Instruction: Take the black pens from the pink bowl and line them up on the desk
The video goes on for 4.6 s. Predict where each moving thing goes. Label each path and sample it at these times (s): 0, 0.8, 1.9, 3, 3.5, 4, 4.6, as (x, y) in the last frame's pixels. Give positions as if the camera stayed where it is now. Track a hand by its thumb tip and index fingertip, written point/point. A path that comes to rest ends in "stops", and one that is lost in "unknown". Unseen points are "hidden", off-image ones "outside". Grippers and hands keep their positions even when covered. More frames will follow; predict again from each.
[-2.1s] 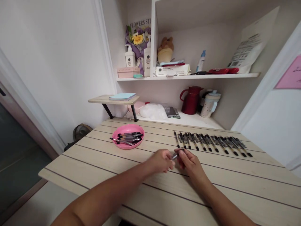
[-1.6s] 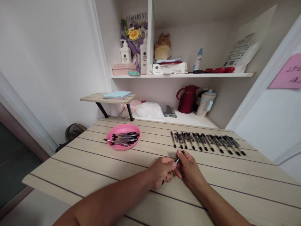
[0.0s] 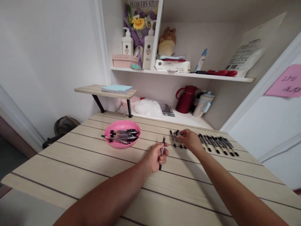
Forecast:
clear and black pen cap: (178, 133) (169, 133) hidden hidden hidden hidden hidden
right hand: (178, 137)/(180, 135) (173, 131)/(173, 131) (172, 137)/(173, 139) (170, 135)/(170, 142) (172, 135)/(169, 139) (171, 137)/(167, 138) (171, 139)/(169, 140)

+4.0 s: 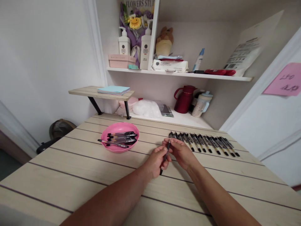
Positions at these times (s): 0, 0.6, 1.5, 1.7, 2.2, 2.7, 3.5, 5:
black pen: (165, 157) (165, 157) (164, 157) (165, 156) (166, 158) (165, 157) (161, 151) (169, 139)
left hand: (168, 148)/(171, 152) (168, 147)/(170, 151) (167, 148)/(170, 150) (167, 148)/(170, 150) (167, 148)/(170, 151) (167, 148)/(170, 151) (160, 143)/(160, 144) (164, 145)/(163, 141)
right hand: (171, 140)/(167, 141) (171, 142)/(169, 143) (179, 141)/(180, 140) (176, 143)/(176, 143) (173, 142)/(174, 144) (173, 142)/(175, 144) (163, 160)/(166, 164) (170, 156)/(169, 159)

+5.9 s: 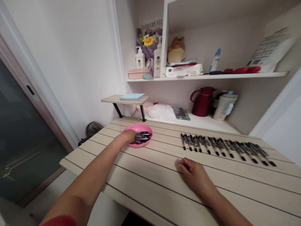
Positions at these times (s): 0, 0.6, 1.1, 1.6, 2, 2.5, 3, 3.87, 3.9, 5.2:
black pen: hidden (159, 133) (190, 159) (189, 163) (191, 163) (190, 165) (191, 164) (192, 165) stops
clear and black pen cap: hidden (165, 130) (197, 150) (194, 153) (197, 151) (213, 147) (265, 162) (291, 174) (292, 174) (297, 176)
left hand: (136, 143)/(136, 142) (157, 138)/(157, 135) (195, 156)/(197, 159) (195, 155)/(193, 156) (196, 155)/(197, 157) (195, 158)/(199, 162) (196, 159)/(199, 161) (198, 159)/(200, 163) stops
right hand: (182, 166)/(181, 171) (189, 149)/(185, 151) (199, 145)/(196, 146) (194, 144)/(190, 146) (201, 143)/(193, 143) (218, 141)/(214, 140) (261, 167)/(264, 170) (298, 181)/(299, 183) (297, 181)/(299, 183) outside

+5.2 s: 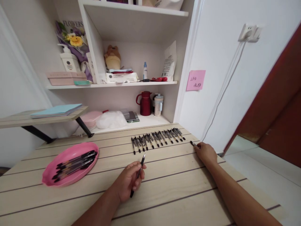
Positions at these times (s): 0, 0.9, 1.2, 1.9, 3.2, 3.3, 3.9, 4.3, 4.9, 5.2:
black pen: (138, 174) (136, 179) (137, 177) (135, 180) (137, 177) stops
right hand: (196, 146)/(197, 147) (141, 155)/(145, 161) (145, 153)/(142, 157) (144, 157)/(142, 159) (203, 154)/(203, 154) (204, 153)/(204, 153) (201, 150)/(202, 150) (201, 151)/(203, 151) (201, 151)/(202, 151) (203, 150)/(204, 150)

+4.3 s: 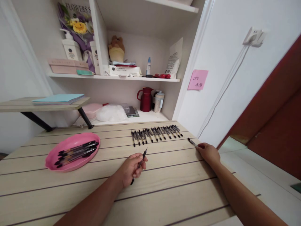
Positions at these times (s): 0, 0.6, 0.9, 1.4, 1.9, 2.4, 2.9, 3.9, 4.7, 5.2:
black pen: (139, 166) (139, 166) (139, 165) (144, 163) (194, 149) stops
left hand: (144, 157)/(146, 160) (144, 157)/(146, 160) (144, 157)/(146, 159) (141, 155)/(142, 154) (143, 157)/(146, 156) (143, 157)/(147, 157) (145, 158)/(147, 158) (90, 146)/(90, 143) (152, 161)/(150, 161) (154, 163)/(152, 159)
right hand: (197, 147)/(198, 147) (196, 147)/(197, 147) (199, 146)/(200, 146) (144, 176)/(149, 181) (198, 156)/(199, 160) (198, 153)/(200, 158) (195, 154)/(196, 154) (168, 175)/(171, 176) (151, 150)/(146, 157) (150, 146)/(148, 155)

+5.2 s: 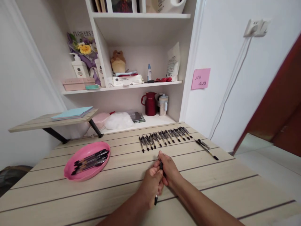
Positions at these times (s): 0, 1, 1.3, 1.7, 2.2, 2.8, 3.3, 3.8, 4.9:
black pen: (159, 182) (160, 183) (160, 183) (160, 183) (161, 183) (159, 184) (160, 184) (160, 184) (169, 173)
clear and black pen cap: (161, 164) (194, 148) stops
left hand: (165, 168)/(163, 164) (166, 172)/(169, 175) (166, 173)/(169, 175) (166, 172)/(169, 175) (165, 171)/(169, 175) (164, 168)/(165, 174) (164, 168)/(166, 174) (164, 168)/(166, 173) (173, 160)/(174, 164)
right hand: (159, 151)/(158, 160) (196, 150)/(196, 151) (196, 147)/(198, 148) (198, 149)/(201, 151) (180, 149)/(182, 156) (164, 160)/(165, 164) (165, 162)/(164, 166) (166, 161)/(163, 163) (177, 147)/(175, 146)

